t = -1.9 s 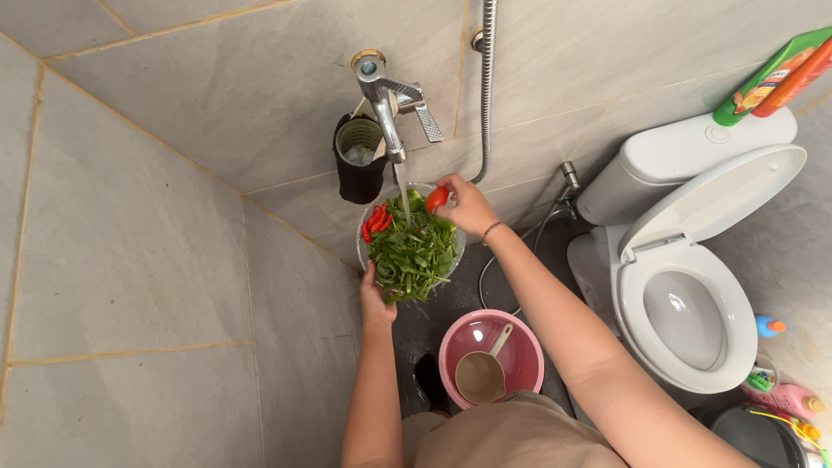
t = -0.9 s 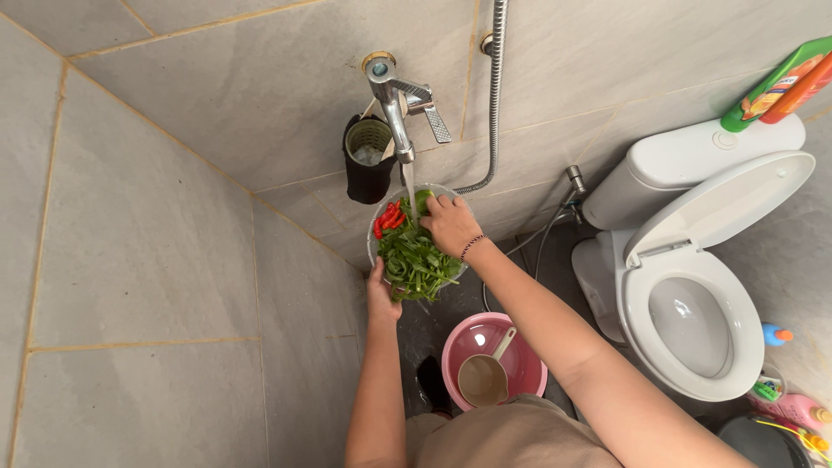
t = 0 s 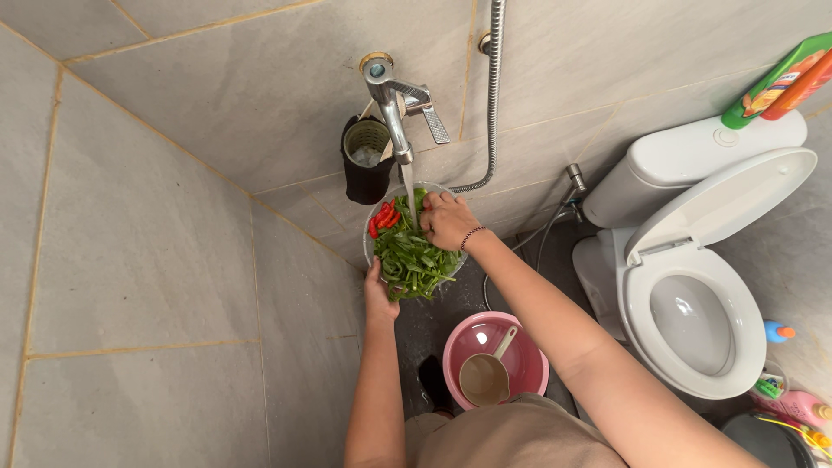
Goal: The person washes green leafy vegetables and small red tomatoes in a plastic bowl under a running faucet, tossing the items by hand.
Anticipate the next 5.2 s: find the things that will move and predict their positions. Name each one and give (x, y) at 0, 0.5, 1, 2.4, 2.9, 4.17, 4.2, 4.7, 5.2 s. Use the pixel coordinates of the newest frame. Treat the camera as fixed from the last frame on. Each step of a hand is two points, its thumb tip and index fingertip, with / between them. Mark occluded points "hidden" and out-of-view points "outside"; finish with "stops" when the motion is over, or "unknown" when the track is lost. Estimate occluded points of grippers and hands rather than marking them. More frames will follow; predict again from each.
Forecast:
right hand: (430, 239)/(426, 232) (427, 236)/(427, 230) (420, 211)/(413, 205) (436, 205)/(439, 185) (437, 219)/(421, 204) (446, 211)/(443, 207) (446, 211)/(443, 206) (430, 205)/(432, 200) (440, 236)/(433, 231)

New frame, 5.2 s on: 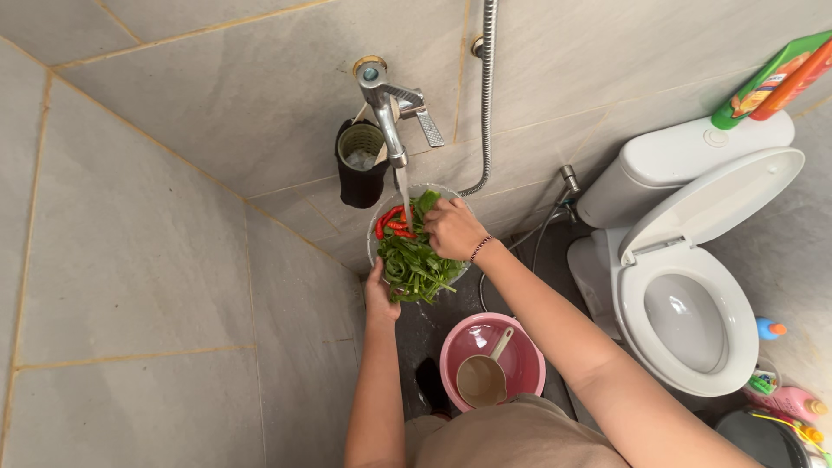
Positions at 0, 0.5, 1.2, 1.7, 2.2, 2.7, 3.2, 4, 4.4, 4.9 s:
clear plastic bowl: (420, 239) (434, 243) (434, 244) (436, 243) (434, 243) (433, 243) (429, 240) (419, 237) stops
right hand: (436, 238)/(429, 233) (432, 211)/(433, 212) (422, 211)/(413, 204) (419, 239)/(418, 230) (423, 234)/(416, 234) (417, 225)/(419, 224) (417, 258)/(414, 241) (450, 215)/(438, 203) (434, 251)/(414, 211) (430, 204)/(427, 192)

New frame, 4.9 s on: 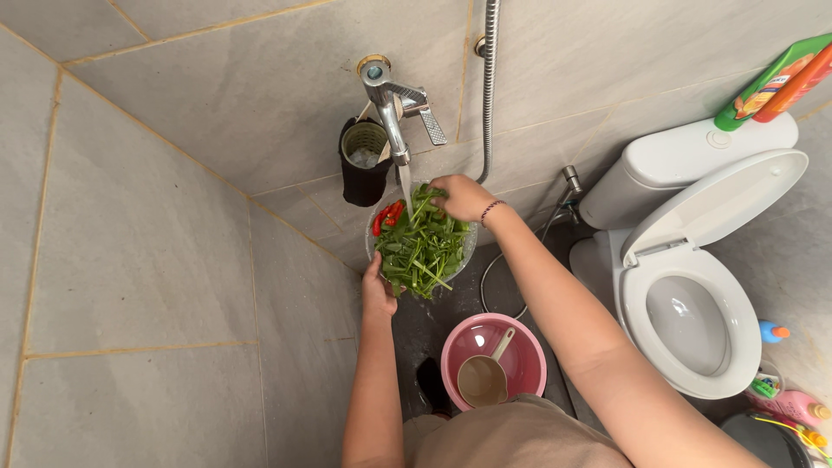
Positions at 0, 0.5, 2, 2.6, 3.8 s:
clear plastic bowl: (421, 237) (421, 236) (401, 247) (404, 241) (411, 236)
green leafy vegetables: (422, 243) (421, 242) (403, 253) (400, 254) (403, 246)
small red chili peppers: (389, 217) (383, 219) (368, 229) (368, 224) (378, 217)
left hand: (377, 253)/(389, 251) (376, 252)/(390, 249) (360, 267)/(372, 262) (363, 260)/(373, 255) (371, 257)/(379, 253)
right hand: (432, 203)/(429, 190) (438, 207)/(424, 192) (412, 206)/(400, 203) (405, 243)/(386, 220) (428, 235)/(412, 223)

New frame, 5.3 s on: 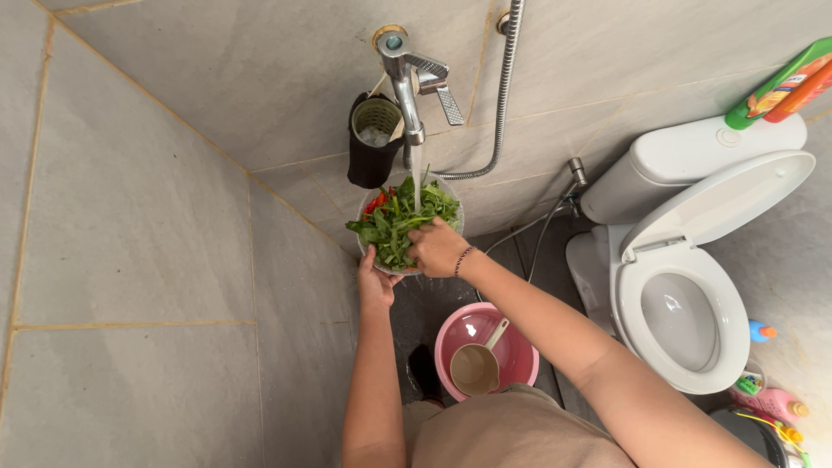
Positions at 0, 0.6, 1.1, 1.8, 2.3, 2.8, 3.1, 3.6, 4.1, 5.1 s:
green leafy vegetables: (403, 224) (409, 223) (409, 221) (410, 236) (411, 234) (410, 237) (412, 239) (410, 237) (409, 223) (405, 219)
right hand: (425, 263)/(417, 263) (417, 262)/(423, 260) (410, 272)/(414, 267) (412, 217)/(408, 214) (411, 209)/(416, 201) (405, 202)/(411, 200) (399, 204)/(396, 188) (406, 193)/(408, 189) (432, 257)/(425, 258) (411, 261)/(415, 253)

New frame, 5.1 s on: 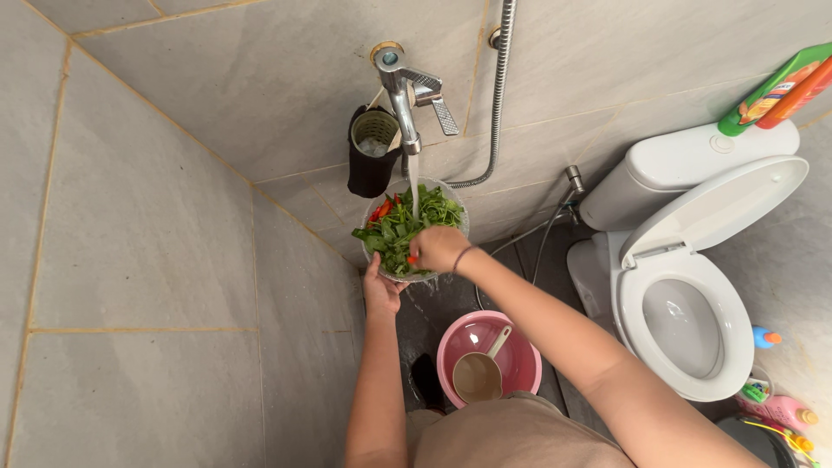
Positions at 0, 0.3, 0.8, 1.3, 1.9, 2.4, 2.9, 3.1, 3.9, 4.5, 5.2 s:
clear plastic bowl: (416, 230) (415, 230) (420, 232) (426, 236) (432, 233) (424, 229) (434, 229) (437, 227) (436, 225) (444, 222) (431, 224)
green leafy vegetables: (410, 226) (412, 240) (417, 245) (420, 248) (443, 227) (419, 240) (441, 223) (444, 222) (435, 221) (454, 217) (437, 215)
small red chili peppers: (382, 209) (382, 209) (391, 209) (396, 211) (400, 212) (390, 211) (400, 208) (402, 207) (399, 207) (409, 202) (397, 207)
left hand: (375, 254)/(384, 249) (377, 253)/(385, 248) (381, 254)/(389, 249) (385, 256)/(394, 251) (394, 261)/(397, 249) (389, 259)/(395, 248) (396, 255)/(399, 245) (399, 255)/(402, 243) (396, 254)/(402, 245) (406, 251)/(410, 240) (393, 252)/(397, 243)
right hand: (415, 267)/(419, 260) (413, 203)/(416, 199) (414, 205)/(412, 203) (419, 203)/(419, 194) (403, 256)/(380, 239) (442, 224)/(427, 219) (419, 255)/(401, 232) (423, 250)/(418, 243) (429, 257)/(423, 234) (419, 246)/(409, 234) (423, 265)/(406, 244)

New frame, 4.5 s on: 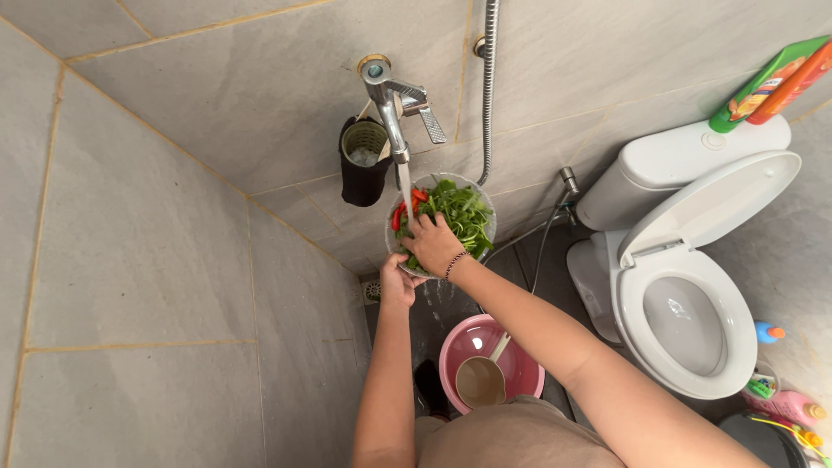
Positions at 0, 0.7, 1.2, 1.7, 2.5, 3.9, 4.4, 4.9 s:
clear plastic bowl: (441, 226) (428, 228) (418, 234) (419, 233) (408, 242) (397, 245) (402, 242) (400, 238)
green leafy vegetables: (450, 221) (433, 219) (417, 247) (416, 246) (410, 253) (405, 230) (414, 241) (413, 235)
small red chili peppers: (406, 207) (394, 212) (387, 218) (386, 217) (377, 233) (361, 244) (366, 229) (364, 237)
left hand: (403, 256)/(408, 244) (391, 257)/(395, 248) (384, 264)/(392, 256) (384, 263)/(391, 255) (387, 280)/(387, 269) (429, 261)/(418, 222) (401, 238)/(391, 221) (416, 257)/(403, 227)
right hand: (416, 251)/(406, 239) (420, 269)/(403, 249) (421, 225)/(413, 219) (420, 225)/(412, 222) (409, 211)/(414, 205) (442, 226)/(433, 228) stops

